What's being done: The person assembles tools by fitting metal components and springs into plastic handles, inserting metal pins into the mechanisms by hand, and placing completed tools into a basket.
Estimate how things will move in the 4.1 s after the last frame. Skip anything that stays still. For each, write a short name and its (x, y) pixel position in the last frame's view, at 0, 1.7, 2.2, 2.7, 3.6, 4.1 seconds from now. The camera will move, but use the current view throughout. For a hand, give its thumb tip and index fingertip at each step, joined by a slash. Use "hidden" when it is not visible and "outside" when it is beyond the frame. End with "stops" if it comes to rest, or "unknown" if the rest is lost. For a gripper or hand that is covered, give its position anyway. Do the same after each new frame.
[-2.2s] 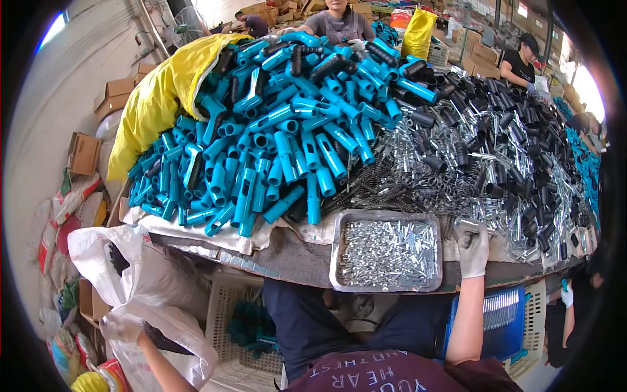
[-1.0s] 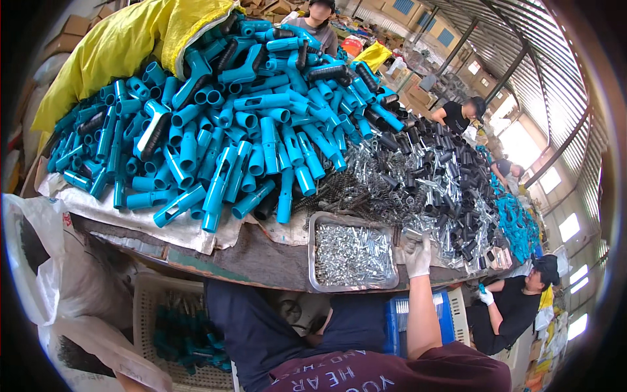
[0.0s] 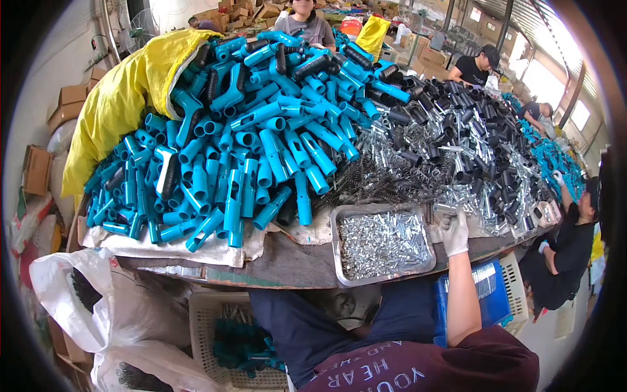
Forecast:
silver metal tool mechanism: (448, 209) (425, 211) (434, 213) (442, 209) (453, 201) (457, 194)
white woven sack of springs with red print: (147, 370) (160, 389) stops
handful of dark coil springs: hidden (388, 56) (426, 98) hidden hidden hidden
left hand: (146, 352)/(139, 358) (406, 66)/(374, 56) (428, 106)/(426, 92) (446, 184)/(446, 171) (277, 361)/(271, 362) (265, 336)/(262, 333)
right hand: (459, 207)/(451, 206) (441, 210)/(437, 206) (444, 212)/(438, 209) (444, 218)/(443, 208) (460, 201)/(455, 195) (463, 193)/(454, 190)

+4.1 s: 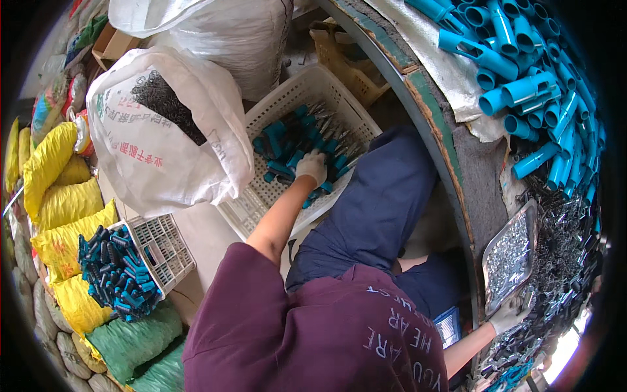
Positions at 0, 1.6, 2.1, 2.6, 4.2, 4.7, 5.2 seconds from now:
silver metal tool mechanism: (528, 299) (518, 286) (513, 290) (513, 290) hidden hidden (517, 279)
white woven sack of springs with red print: (167, 132) (167, 132) (184, 126) (179, 106) (151, 121) (159, 124) (169, 128)
handful of dark coil springs: hidden hidden hidden hidden (131, 92) (316, 46) hidden
right hand: (530, 306)/(530, 294) (520, 296)/(522, 287) (516, 299)/(517, 292) (515, 299)/(516, 294) (517, 307)/(519, 304) (515, 297)/(520, 290) (508, 285)/(519, 290)

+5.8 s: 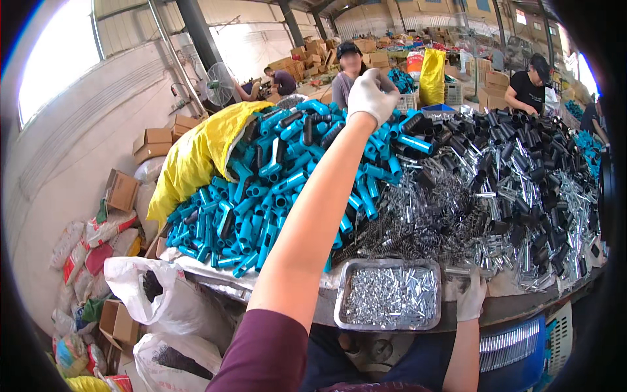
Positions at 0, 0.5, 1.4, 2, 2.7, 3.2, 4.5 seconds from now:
silver metal tool mechanism: (462, 270) (458, 275) (464, 276) (482, 256) hidden hidden (472, 276)
handful of dark coil springs: (385, 84) (386, 212) hidden hidden hidden hidden hidden
left hand: (400, 102)/(391, 86) (386, 222)/(390, 205) (316, 214)/(300, 191) (294, 352)/(302, 350) (295, 343)/(281, 340) (293, 335)/(281, 334) (266, 337)/(259, 341)
right hand: (471, 273)/(472, 268) (470, 271)/(465, 271) (475, 271)/(468, 270) (477, 262)/(485, 252) (506, 244)/(499, 245) (511, 246)/(502, 250) (486, 267)/(475, 269)

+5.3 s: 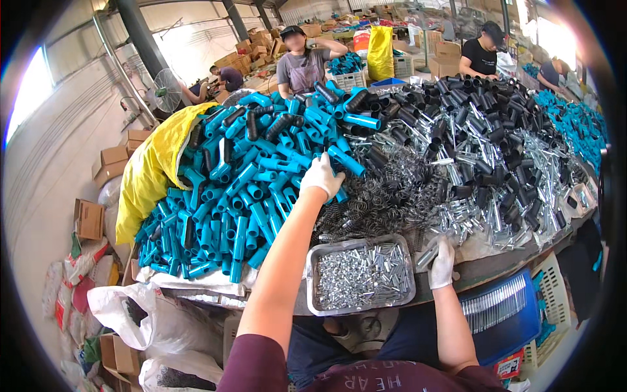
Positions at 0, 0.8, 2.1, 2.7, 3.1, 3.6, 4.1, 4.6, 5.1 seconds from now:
silver metal tool mechanism: (429, 255) (439, 241) (489, 73) (511, 123) (487, 193) (468, 256) (385, 291) (413, 193) (465, 142)
left hand: (343, 178)/(322, 155) (292, 278)/(283, 265) (151, 152)/(118, 99) (142, 205)/(137, 167) (202, 251)/(194, 219) (240, 299)/(235, 272) (317, 319)/(324, 282) (267, 240)/(259, 183) (188, 186)/(159, 124)
right hand: (442, 237)/(432, 245) (452, 229)/(442, 236) (495, 41)/(465, 82) (517, 100)/(486, 79) (489, 175)/(469, 162) (471, 234)/(456, 229) (382, 281)/(364, 287) (404, 182)/(384, 162) (470, 114)/(429, 87)

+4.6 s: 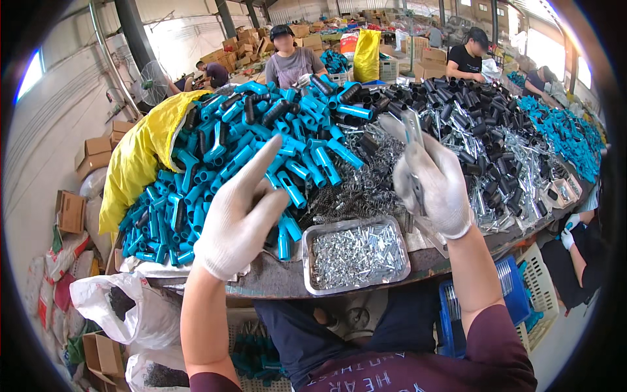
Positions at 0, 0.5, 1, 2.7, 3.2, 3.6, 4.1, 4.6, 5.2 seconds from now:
silver metal tool mechanism: (415, 157) (459, 107) (432, 184) (433, 238) (432, 236) (430, 231) (426, 237) stops
left hand: (279, 202)/(271, 148) (219, 128)/(191, 73) (301, 235)/(284, 177) (286, 250)/(287, 255) (285, 248)/(284, 255) (283, 249)/(282, 255) stops
right hand: (410, 143)/(388, 133) (464, 84)/(430, 68) (428, 171)/(407, 160) (443, 222)/(429, 227) (438, 221)/(421, 217) stops

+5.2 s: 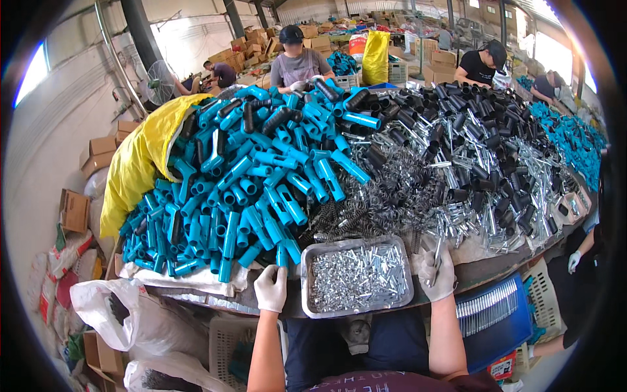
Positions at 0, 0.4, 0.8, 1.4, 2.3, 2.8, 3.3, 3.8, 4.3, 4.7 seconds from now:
silver metal tool mechanism: (437, 259) (440, 257) (418, 327) (415, 324) (393, 316) (388, 284) (347, 274) (385, 294) (362, 288) (362, 291)
left hand: (281, 268)/(280, 273) (286, 267)/(284, 269) (284, 267)/(283, 271) (285, 267)/(283, 272) (279, 267)/(279, 272) (377, 312)/(374, 285) (338, 272)/(343, 259) (374, 309)/(378, 286) (361, 294)/(358, 293) (360, 295)/(356, 294)
right hand: (444, 243)/(426, 239) (447, 241)/(433, 239) (417, 328)/(410, 332) (413, 328)/(420, 330) (387, 324)/(386, 319) (390, 273)/(374, 266) (372, 282)/(372, 278) (402, 284)/(400, 285) (446, 220)/(455, 214) (452, 209)/(455, 213)

